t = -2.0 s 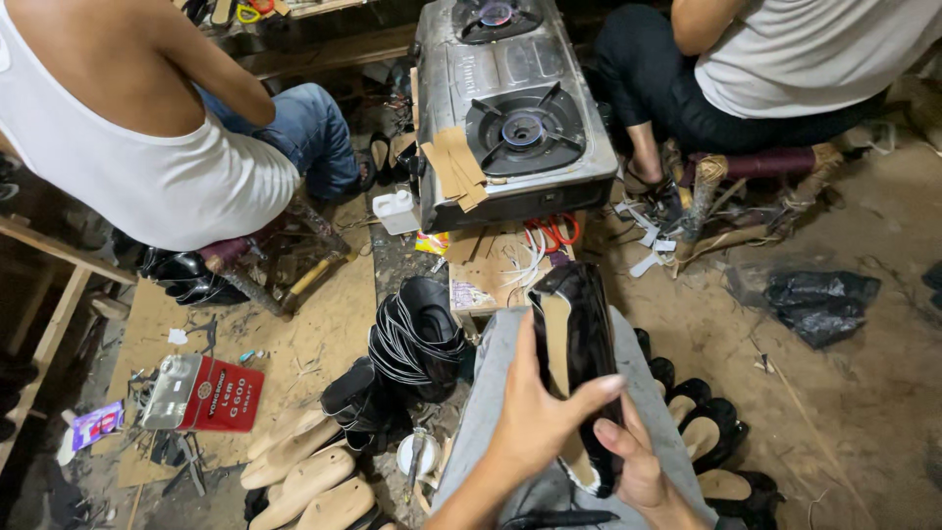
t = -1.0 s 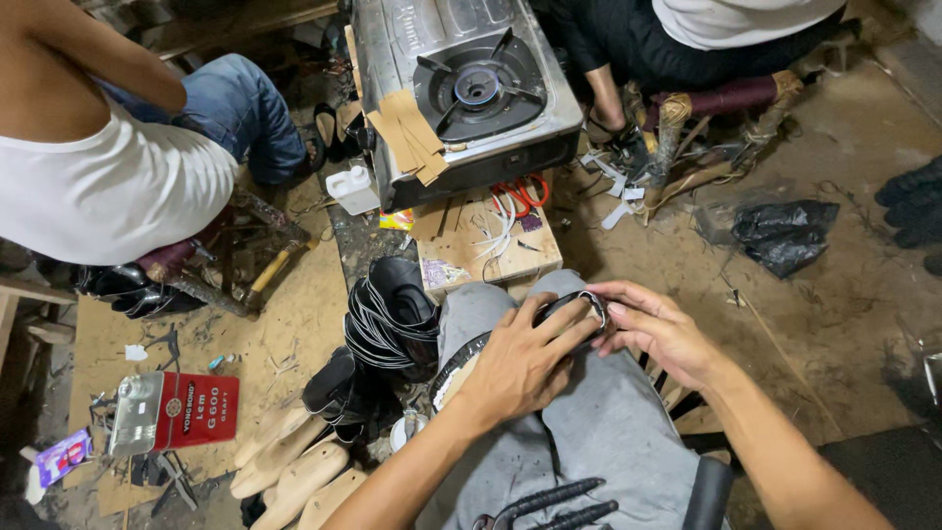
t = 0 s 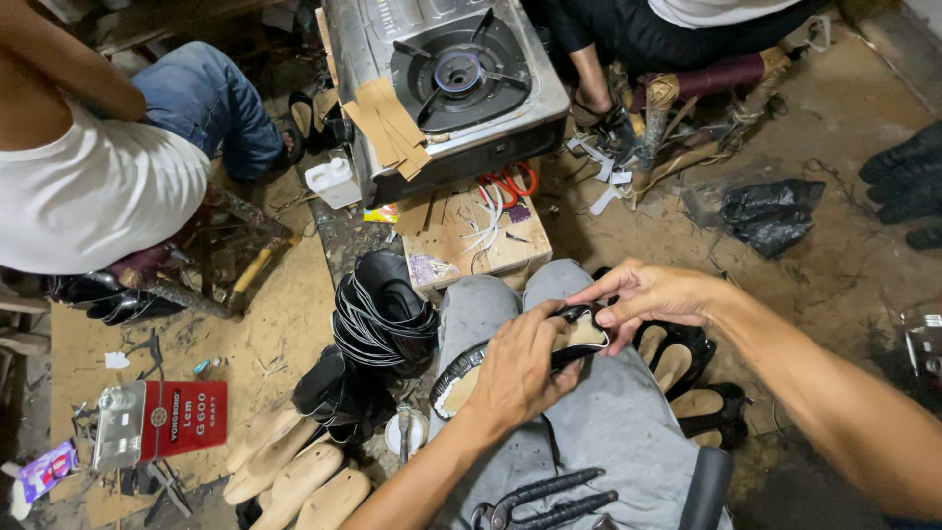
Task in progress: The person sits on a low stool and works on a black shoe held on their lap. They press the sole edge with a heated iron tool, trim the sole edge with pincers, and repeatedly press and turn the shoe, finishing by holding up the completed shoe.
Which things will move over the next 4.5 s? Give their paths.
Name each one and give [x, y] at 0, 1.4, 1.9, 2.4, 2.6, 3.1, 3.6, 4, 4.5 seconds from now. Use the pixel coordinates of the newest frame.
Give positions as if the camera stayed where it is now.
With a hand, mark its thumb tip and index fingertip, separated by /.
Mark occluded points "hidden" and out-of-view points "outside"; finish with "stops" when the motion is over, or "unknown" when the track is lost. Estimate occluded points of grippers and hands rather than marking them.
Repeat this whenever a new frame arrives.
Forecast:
black shoe on a wooden last: [523, 358] [508, 283] [482, 315] [513, 312] [517, 339] [529, 357] [523, 363] [551, 365] [541, 343]
black metal pincers: [539, 502] [539, 502] [539, 502] [539, 502] [539, 502] [539, 502] [539, 502] [539, 502] [539, 477]
left hand: [577, 366]/[563, 321] [526, 325]/[487, 243] [493, 360]/[452, 287] [525, 367]/[498, 276] [538, 372]/[553, 285] [556, 371]/[543, 319] [552, 379]/[537, 321] [560, 402]/[584, 321] [575, 319]/[541, 256]
right hand: [603, 320]/[569, 307] [537, 304]/[531, 247] [528, 334]/[497, 280] [597, 334]/[586, 272] [605, 307]/[561, 287] [595, 315]/[560, 311] [581, 335]/[553, 315] [571, 425]/[585, 408] [543, 485]/[541, 463]

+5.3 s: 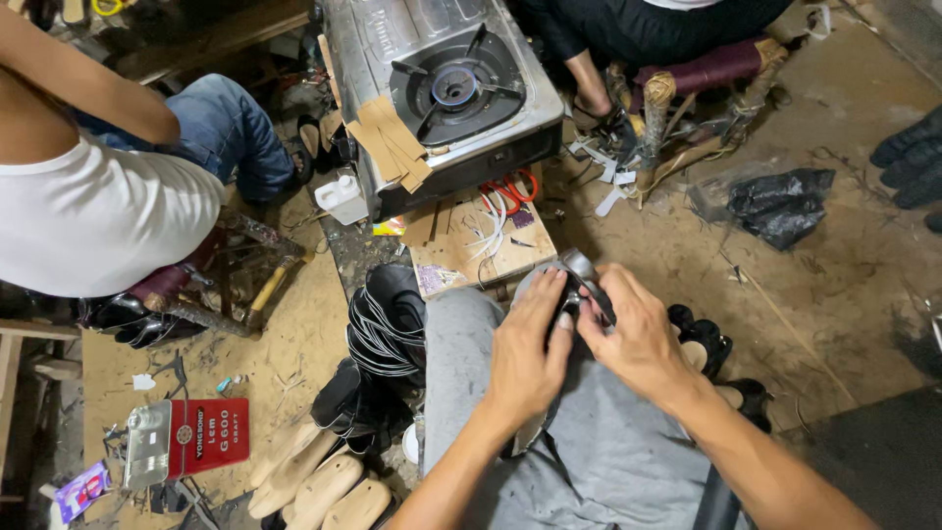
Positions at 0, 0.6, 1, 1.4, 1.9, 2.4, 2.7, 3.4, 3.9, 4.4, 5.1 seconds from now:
black shoe on a wooden last: [548, 361] [548, 373] [528, 377] [529, 381] [529, 385] [529, 392] [530, 392] [529, 371] [525, 380] stops
black metal pincers: [589, 294] [603, 320] [572, 306] [568, 316] [571, 316] [571, 317] [573, 508] [596, 514] stops
cobbler's iron hammer with black handle: [718, 501] [718, 501] [718, 501] [718, 501] [718, 501] [718, 501] [718, 501] outside [625, 335] [627, 332] [630, 343]
left hand: [563, 320]/[560, 275] [549, 309]/[557, 271] [535, 301]/[536, 263] [533, 302]/[539, 266] [532, 303]/[543, 279] [535, 300]/[541, 289] [537, 306]/[541, 287] [561, 342]/[561, 285] [557, 350]/[551, 295] [549, 344]/[545, 293] [549, 343]/[544, 292]
right hand: [583, 303]/[599, 291] [640, 355]/[619, 326] [607, 339]/[603, 326] [586, 343]/[597, 326] [576, 341]/[594, 326] [567, 339]/[574, 331] [581, 505]/[578, 476] [740, 501]/[726, 464] [597, 356]/[606, 330] [619, 367]/[629, 352] [606, 365]/[616, 342]

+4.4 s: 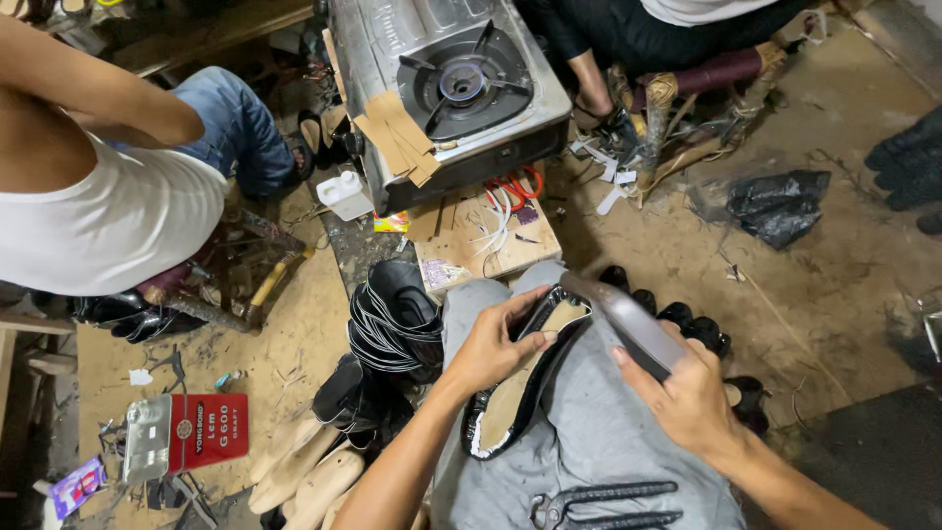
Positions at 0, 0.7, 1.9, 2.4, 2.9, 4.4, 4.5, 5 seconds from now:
black shoe on a wooden last: [524, 375] [523, 374] [520, 380] [525, 378] [522, 377] [515, 316] [519, 324] [547, 371]
black metal pincers: [601, 506] [601, 506] [601, 506] [601, 506] [601, 506] [578, 502] [585, 504] [565, 508]
cobbler's iron hammer with black handle: [633, 327] [638, 337] [608, 330] [654, 352] [625, 310] [750, 475] stops
left hand: [554, 339]/[550, 289] [554, 338]/[549, 288] [554, 339]/[546, 289] [556, 338]/[548, 291] [555, 338]/[545, 289] [527, 358]/[460, 265] [532, 366]/[466, 276] [555, 391]/[506, 309]
right hand: [624, 362]/[634, 347] [612, 359]/[622, 337] [612, 368]/[623, 346] [619, 358]/[636, 337] [612, 363]/[621, 347] [576, 520]/[570, 480] outside/[568, 479] [568, 521]/[569, 492]

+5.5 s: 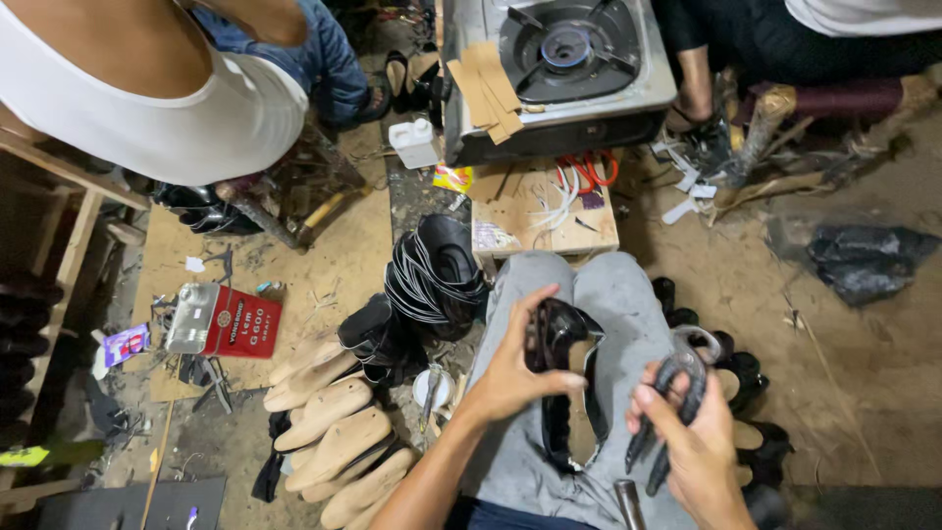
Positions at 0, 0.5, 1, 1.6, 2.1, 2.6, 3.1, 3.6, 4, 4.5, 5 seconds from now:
black shoe on a wooden last: [567, 380] [561, 391] [523, 309] [528, 333] [555, 351] [558, 361] [556, 362] [549, 358] [522, 347] [595, 293] [598, 300]
black metal pincers: [670, 405] [622, 357] [597, 407] [571, 375] [564, 384] [556, 402] [555, 405] [546, 406] [551, 502] stops
cobbler's iron hammer with black handle: [762, 506] [762, 506] [762, 506] [762, 506] [762, 506] [762, 506] [762, 506] [762, 506] [762, 506] [709, 519] [791, 430]
left hand: [572, 375]/[552, 290] [531, 290]/[558, 325] [491, 244]/[523, 282] [488, 271]/[521, 303] [530, 342]/[542, 321] [527, 367]/[538, 337] [526, 365]/[539, 337] [529, 360]/[533, 336] [464, 311]/[478, 268] [557, 318]/[520, 259] [558, 327]/[524, 274]
right hand: [641, 391]/[657, 372] [580, 371]/[602, 343] [582, 430]/[577, 426] [554, 395]/[559, 400] [556, 416]/[572, 406] [544, 430]/[555, 430] [538, 429]/[548, 435] [533, 422]/[545, 398] [621, 505]/[600, 465] outside [664, 372]/[670, 374]

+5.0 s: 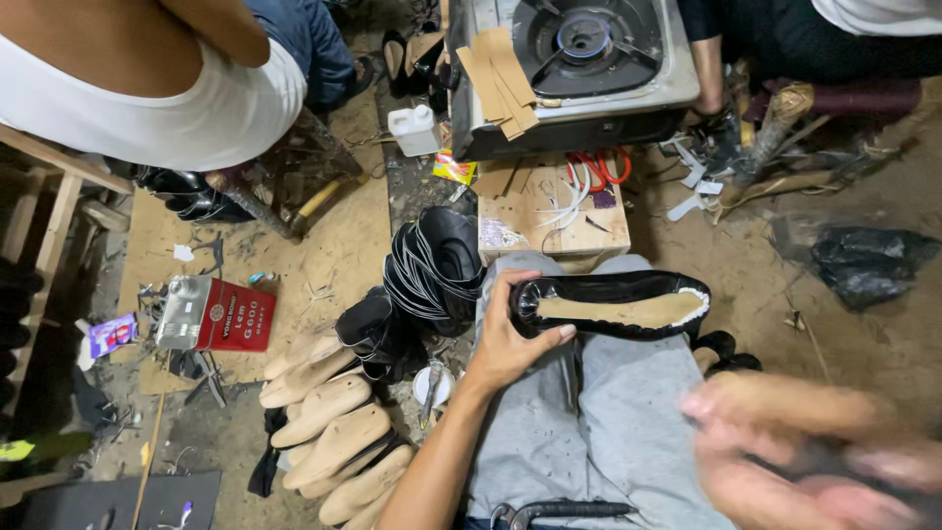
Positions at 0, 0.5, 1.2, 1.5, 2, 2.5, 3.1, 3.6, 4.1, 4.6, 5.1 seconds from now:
black shoe on a wooden last: [609, 306] [630, 306] [623, 305] [622, 303] [622, 302] [621, 299] [625, 296] [627, 300] [626, 299] [622, 304] [602, 290]
cobbler's iron hammer with black handle: [832, 468] [606, 341] [626, 349] [624, 353] [620, 349] [755, 396] [595, 343] [629, 362] [647, 364] [649, 355] [613, 296]
left hand: [568, 333]/[533, 277] [578, 337]/[545, 280] [578, 335]/[543, 277] [578, 333]/[543, 278] [578, 329]/[541, 275] [580, 328]/[541, 275] [576, 329]/[542, 274] [579, 332]/[545, 276] [580, 334]/[544, 279] [575, 338]/[555, 279] [569, 327]/[556, 275]
right hand: [681, 387]/[686, 389] [590, 366]/[587, 360] [595, 364]/[606, 344] [593, 371]/[605, 362] [599, 365]/[610, 355] [667, 398]/[674, 374] [589, 364]/[606, 353] [589, 357]/[601, 348] [601, 361]/[609, 351] [620, 368]/[631, 349] [609, 338]/[629, 296]

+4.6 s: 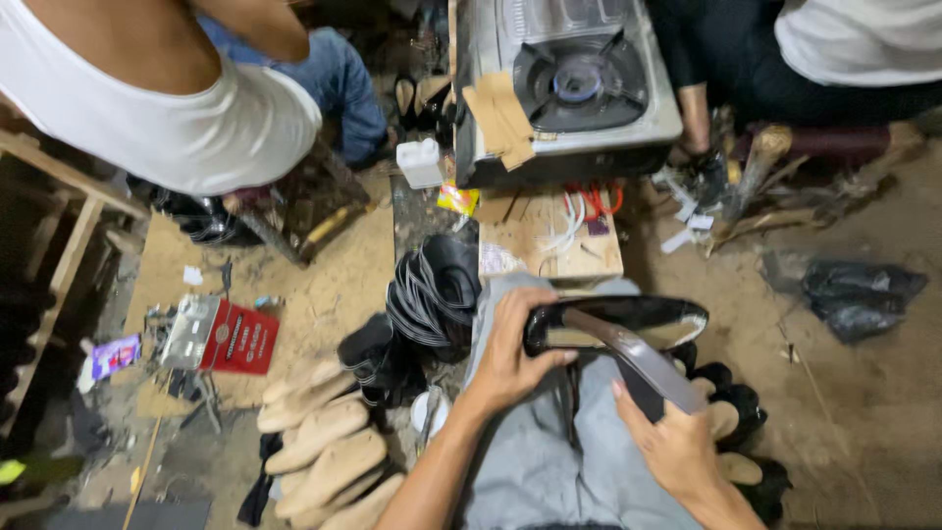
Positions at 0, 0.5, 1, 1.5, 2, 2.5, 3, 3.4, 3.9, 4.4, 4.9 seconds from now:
black shoe on a wooden last: [615, 322] [596, 309] [602, 306] [603, 309] [567, 336] [582, 354] [578, 372] [579, 374] [499, 329] [499, 335] [474, 387]
cobbler's iron hammer with black handle: [639, 365] [605, 303] [630, 331] [643, 342] [708, 446] [789, 474] [772, 439] [761, 416] [617, 391] [686, 393] [716, 452]
left hand: [571, 356]/[551, 298] [565, 345]/[552, 294] [560, 346]/[549, 295] [557, 352]/[548, 299] [554, 382]/[564, 311] [611, 412]/[568, 313] [608, 434]/[559, 329] [611, 438]/[568, 330] [451, 335]/[473, 318] [435, 311]/[464, 332] [416, 406]/[451, 399]
right hand: [614, 386]/[625, 368] [601, 350]/[620, 313] [607, 365]/[617, 350] [617, 373]/[632, 351] [708, 480]/[709, 451] [747, 497]/[751, 445] [726, 488]/[730, 428] [739, 458]/[730, 418] [579, 432]/[582, 414] [612, 437]/[611, 418] [691, 520]/[693, 508]

